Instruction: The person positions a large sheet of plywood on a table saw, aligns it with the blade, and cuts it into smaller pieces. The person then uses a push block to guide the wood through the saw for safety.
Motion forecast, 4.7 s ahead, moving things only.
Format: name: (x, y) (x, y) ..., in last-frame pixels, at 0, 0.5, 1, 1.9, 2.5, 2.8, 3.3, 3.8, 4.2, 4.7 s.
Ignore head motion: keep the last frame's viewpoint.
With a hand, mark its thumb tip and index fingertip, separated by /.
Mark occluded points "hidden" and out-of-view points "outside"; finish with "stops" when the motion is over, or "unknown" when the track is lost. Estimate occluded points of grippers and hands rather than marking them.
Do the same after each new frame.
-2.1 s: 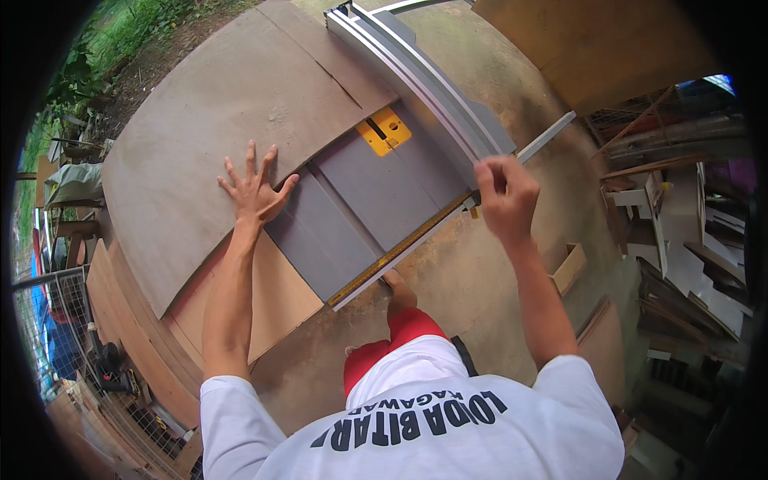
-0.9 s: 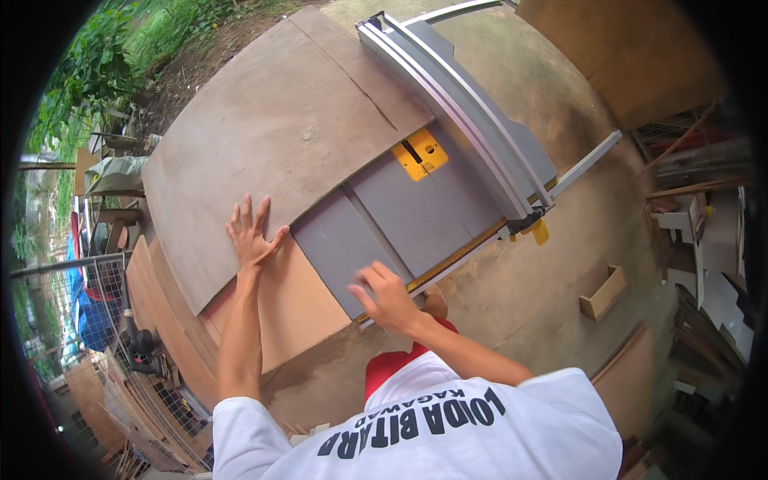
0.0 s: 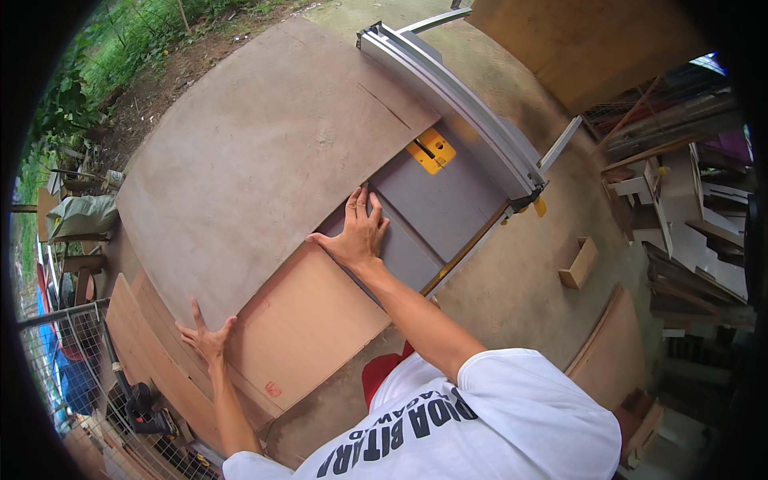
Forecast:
large gray-brown plywood sheet: (264, 156) (263, 160) (265, 157) (263, 163) (266, 158) (252, 168) (251, 175) (220, 203) (213, 206) (216, 180)
left hand: (234, 318)/(190, 300) (209, 304)/(166, 303) (196, 304)/(190, 319) (194, 311)/(187, 324) (200, 305)/(175, 312) (243, 302)/(202, 276) (288, 245)/(269, 229) (288, 248)/(269, 228) (294, 241)/(274, 220) (288, 242)/(270, 223)
right hand: (309, 240)/(360, 190) (313, 238)/(348, 185) (312, 237)/(346, 183) (309, 243)/(341, 186) (309, 230)/(344, 181) (306, 231)/(341, 181) (420, 339)/(425, 342) (402, 256)/(391, 257) (394, 252)/(385, 256) (408, 279)/(402, 281)

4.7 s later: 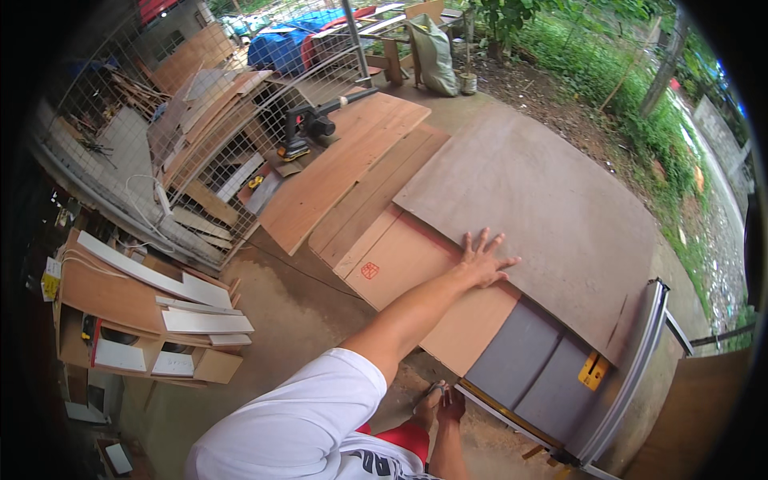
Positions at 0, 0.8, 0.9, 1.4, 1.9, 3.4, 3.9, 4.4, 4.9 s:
large gray-brown plywood sheet: (552, 210) (559, 249) stops
black miter gauge with yellow knob: (88, 329) (88, 329) (88, 329) (92, 332) (96, 342) outside (454, 470) stops
left hand: (507, 279)/(517, 260) (187, 378)/(193, 379) (158, 372)/(167, 381) (95, 340)/(83, 323) (96, 343)/(90, 325) outside/(470, 466) (452, 469)/(469, 459) stops
right hand: (462, 390)/(458, 385) (355, 378)/(355, 373) (348, 365)/(350, 359) (316, 363)/(325, 362) (325, 390)/(332, 390) outside (440, 469)/(440, 477) stops

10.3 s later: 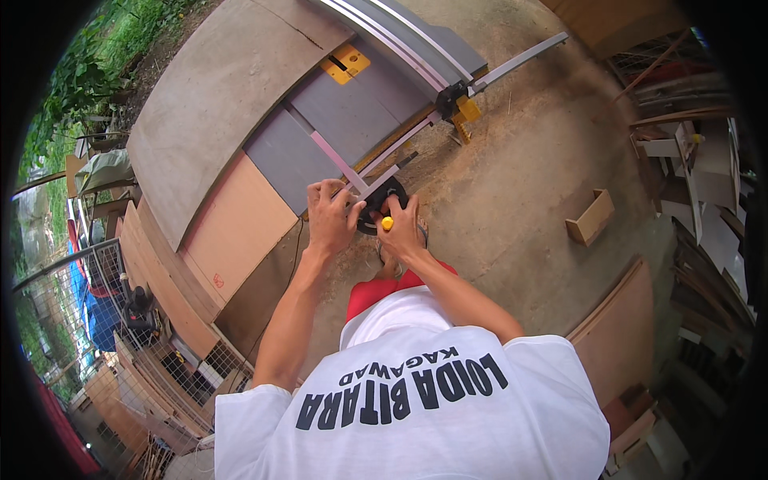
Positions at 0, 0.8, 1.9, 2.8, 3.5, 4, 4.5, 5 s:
large gray-brown plywood sheet: (222, 106) (222, 106) (211, 90) (217, 84) (214, 89) (214, 91) (215, 87) (217, 84)
black miter gauge with yellow knob: (380, 203) (298, 121) (297, 105) stops
left hand: (361, 204)/(351, 200) (279, 201)/(267, 193) (283, 121)/(274, 99) (277, 105)/(271, 91) (288, 99)/(279, 82) (286, 96)/(270, 84) unknown
right hand: (376, 216)/(388, 208) (297, 133)/(305, 123) (294, 124)/(303, 111) (361, 217)/(354, 214) (322, 191)/(316, 184) (321, 190)/(316, 184) unknown

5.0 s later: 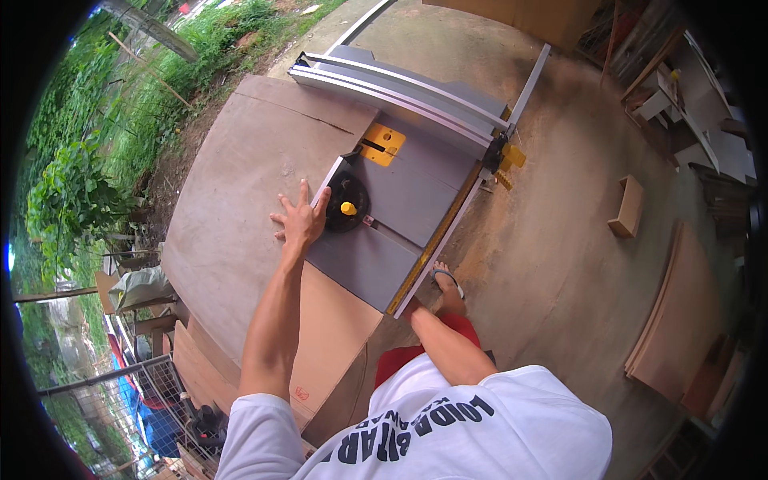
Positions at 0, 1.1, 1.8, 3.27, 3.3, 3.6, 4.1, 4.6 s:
large gray-brown plywood sheet: (246, 194) (261, 167) (248, 189) hidden hidden (245, 197) stops
black miter gauge with yellow knob: (343, 200) (305, 182) (336, 198) (344, 199) (345, 199) (346, 196) stops
left hand: (330, 190)/(302, 183) (302, 175)/(288, 171) (322, 194)/(298, 180) unknown

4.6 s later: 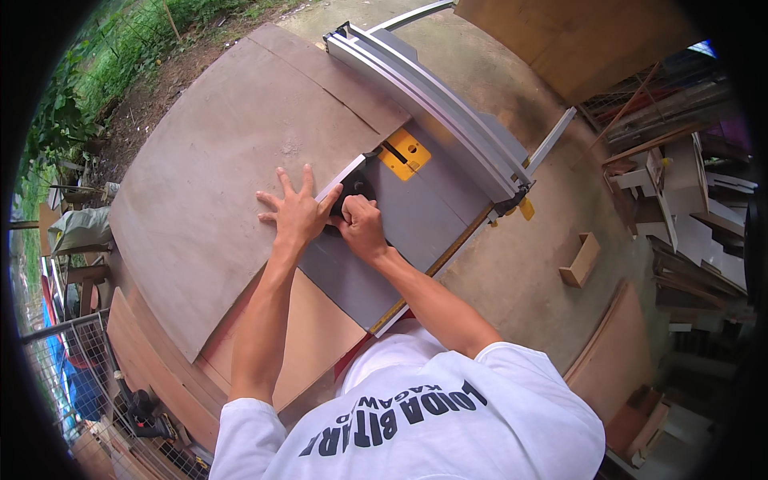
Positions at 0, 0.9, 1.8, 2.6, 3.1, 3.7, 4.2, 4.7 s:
large gray-brown plywood sheet: (234, 168) (229, 170) (223, 162) (221, 160) (219, 158) stops
black miter gauge with yellow knob: (353, 192) (345, 188) (332, 182) (326, 184) (327, 183) (327, 186) stops
left hand: (341, 191)/(304, 170) (336, 184)/(300, 165) (323, 178)/(290, 162) (319, 171)/(289, 155) (320, 170)/(291, 154) unknown
right hand: (329, 218)/(350, 220) (326, 211)/(346, 212) (312, 204)/(329, 204) (388, 284)/(378, 278) (376, 291)/(368, 295) (454, 211)/(440, 214) (395, 111)/(390, 121) (394, 99)/(387, 111)

